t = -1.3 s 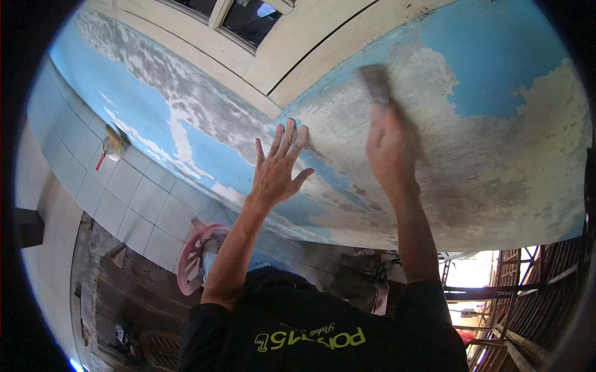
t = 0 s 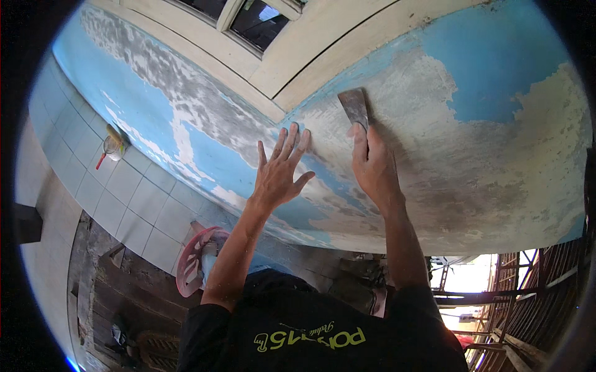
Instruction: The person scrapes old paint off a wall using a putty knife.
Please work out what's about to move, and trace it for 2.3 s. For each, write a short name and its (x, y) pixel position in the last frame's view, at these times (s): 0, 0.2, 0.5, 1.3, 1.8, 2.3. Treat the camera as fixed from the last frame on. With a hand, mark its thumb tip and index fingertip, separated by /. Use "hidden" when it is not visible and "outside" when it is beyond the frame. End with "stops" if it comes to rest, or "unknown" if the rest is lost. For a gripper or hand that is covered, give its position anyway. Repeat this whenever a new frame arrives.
metal putty knife: (358, 121) (357, 122) (351, 120) (344, 155) (350, 128) (344, 142)
right hand: (358, 129)/(358, 139) (354, 124)/(344, 140) (353, 119)/(347, 130) (354, 149)/(343, 155) (451, 178)/(469, 177) (450, 184)/(464, 181)

